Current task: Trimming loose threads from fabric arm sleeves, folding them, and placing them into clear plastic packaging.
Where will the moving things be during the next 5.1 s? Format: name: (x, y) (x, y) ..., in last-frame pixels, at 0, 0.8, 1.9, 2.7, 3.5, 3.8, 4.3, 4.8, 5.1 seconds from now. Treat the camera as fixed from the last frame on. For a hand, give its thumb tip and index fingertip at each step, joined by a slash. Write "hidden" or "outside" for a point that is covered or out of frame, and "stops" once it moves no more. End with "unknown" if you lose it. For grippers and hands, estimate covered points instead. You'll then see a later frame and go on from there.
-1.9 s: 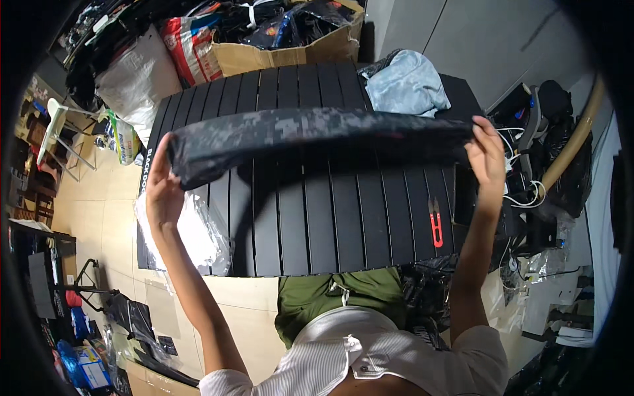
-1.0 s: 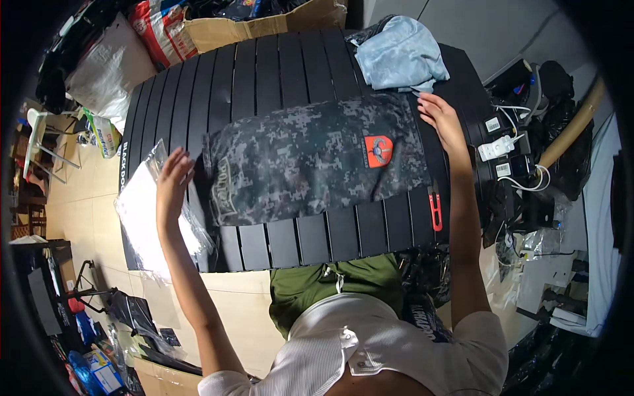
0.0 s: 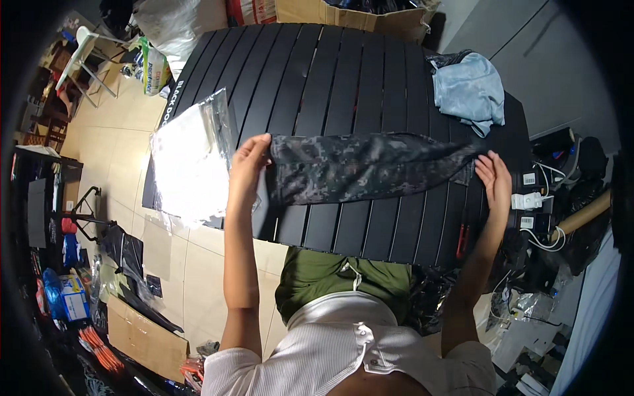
dark camouflage fabric sleeve: (367, 166) (377, 166) (369, 179) stops
red-handled thread snips: (462, 238) hidden (398, 205) (343, 237) (330, 239) (331, 239) (322, 226) (322, 228) (327, 230)
left hand: (266, 139)/(270, 141) (298, 186)/(293, 157) (296, 212)/(305, 205) (309, 239)/(314, 230) (294, 223)/(304, 215) (299, 223)/(306, 214) (321, 245)/(326, 232) (321, 247)/(326, 235) (319, 248)/(325, 238)
right hand: (497, 159)/(489, 154) (464, 224)/(478, 209) (401, 201)/(395, 191) (333, 244)/(350, 236) (322, 249)/(343, 241) (323, 245)/(343, 238) (322, 239)/(332, 233) (316, 240)/(334, 235) (323, 241)/(336, 234)

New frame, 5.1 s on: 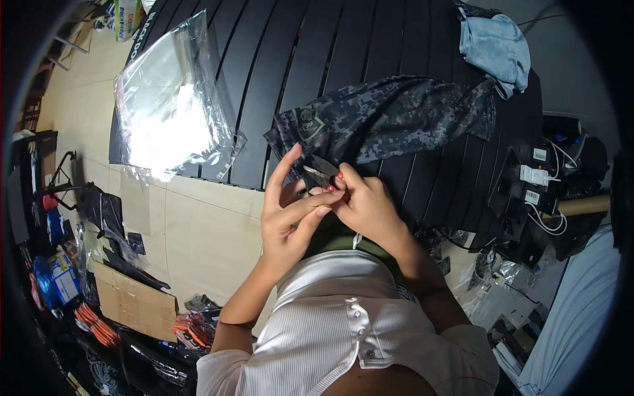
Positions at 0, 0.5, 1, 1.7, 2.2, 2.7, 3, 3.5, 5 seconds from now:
red-handled thread snips: (329, 178) (327, 178) (325, 180) (324, 183) (324, 183) (398, 170) (428, 158) (379, 180) (355, 193)
left hand: (324, 205)/(331, 191) (333, 215)/(341, 204) (332, 214)/(340, 205) (321, 220)/(328, 211) (302, 219)/(319, 214) (213, 200)/(219, 185) (225, 207)/(220, 189) (292, 167)/(284, 148) (318, 184)/(306, 153)
right hand: (324, 192)/(340, 184) (317, 195)/(343, 189) (320, 194)/(340, 189) (315, 199)/(341, 194) (322, 198)/(337, 191) (374, 167)/(386, 168) (408, 155)/(416, 162) (363, 181)/(374, 170) (347, 199)/(354, 185)

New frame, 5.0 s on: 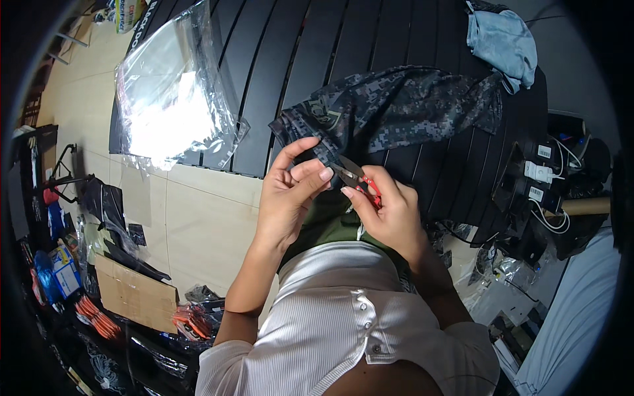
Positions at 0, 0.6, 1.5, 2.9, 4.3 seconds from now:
dark camouflage fabric sleeve: (391, 109) (387, 110) (385, 109) (400, 120) (389, 117)
red-handled thread snips: (362, 182) (373, 176) (368, 177) (513, 133) (440, 191)
left hand: (324, 172)/(311, 140) (321, 173)/(314, 150) (323, 175)/(316, 158) (424, 101)/(430, 82) (421, 143)/(421, 145)
right hand: (352, 189)/(360, 174) (361, 185)/(367, 173) (357, 181)/(363, 172) (482, 139)/(505, 135) (426, 195)/(439, 193)

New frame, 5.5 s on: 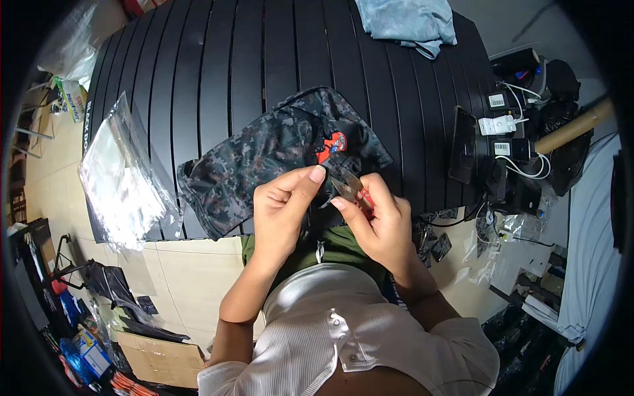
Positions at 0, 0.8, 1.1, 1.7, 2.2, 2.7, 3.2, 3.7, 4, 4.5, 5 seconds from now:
red-handled thread snips: (355, 192) (376, 184) (371, 195) (367, 190) (370, 192) (377, 188) (405, 204) (397, 202) (404, 206) (402, 202) (416, 188)
left hand: (316, 174)/(329, 170) (321, 171)/(337, 181) (331, 172)/(329, 145) (334, 175)/(311, 135) (331, 168)/(310, 129) (335, 178)/(322, 148) (347, 190)/(350, 163) (353, 203)/(359, 172) (360, 197)/(356, 150) (356, 195)/(352, 153) (350, 198)/(346, 157)
right hand: (339, 199)/(355, 195) (359, 191)/(371, 195) (350, 198)/(369, 199) (349, 198)/(370, 198) (348, 196)/(369, 194) (356, 192)/(376, 191) (375, 196)/(401, 199) (375, 206)/(392, 190) (380, 213)/(404, 191) (380, 207)/(403, 187) (386, 199)/(411, 175)

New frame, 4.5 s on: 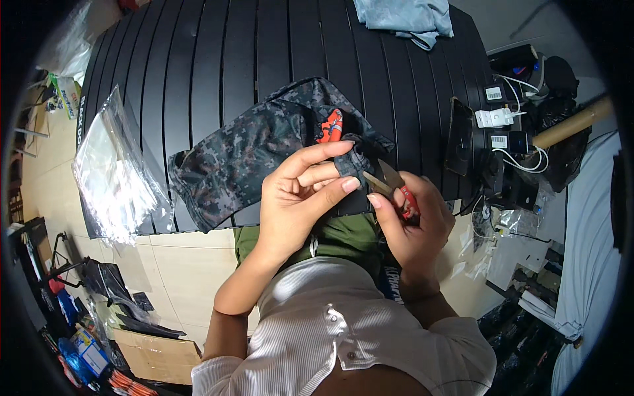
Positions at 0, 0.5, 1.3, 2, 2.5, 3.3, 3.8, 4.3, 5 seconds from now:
red-handled thread snips: (396, 192) (410, 178) (373, 184) (411, 180) (382, 188) (417, 178) (387, 185) stops
left hand: (348, 184)/(343, 141) (341, 187)/(337, 145) (338, 194)/(328, 145) (348, 185)/(322, 126) (350, 189)/(325, 126) (350, 186)/(326, 125) (348, 191)/(328, 132) (347, 192)/(327, 137) (359, 191)/(324, 126)
right hand: (373, 197)/(397, 177) (379, 189)/(405, 164) (348, 191)/(370, 171) (377, 182)/(398, 172) (357, 192)/(381, 176) (386, 180)/(404, 170) (355, 192)/(384, 177) (362, 190)/(382, 178) (354, 194)/(386, 175)

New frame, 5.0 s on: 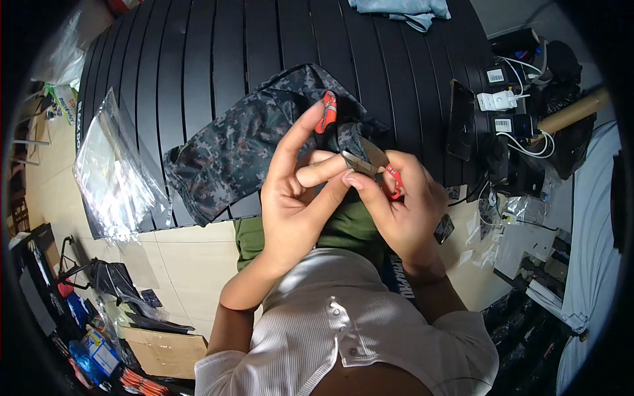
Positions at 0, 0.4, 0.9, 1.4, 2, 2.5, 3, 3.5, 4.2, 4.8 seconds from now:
dark camouflage fabric sleeve: (267, 132) (267, 130) (260, 134) (266, 133) (253, 140) outside (264, 27) (251, 75) (261, 70) (263, 100)
red-handled thread snips: (380, 170) (383, 167) (381, 169) (411, 127) (414, 145) stops
left hand: (352, 177)/(313, 110) (356, 178)/(312, 108) (347, 180)/(303, 100) (304, 191)/(312, 178) (309, 221)/(310, 205) unknown
right hand: (347, 180)/(381, 159) (348, 177)/(383, 156) (346, 180)/(380, 158) (399, 126)/(413, 118) (360, 156)/(354, 136) unknown

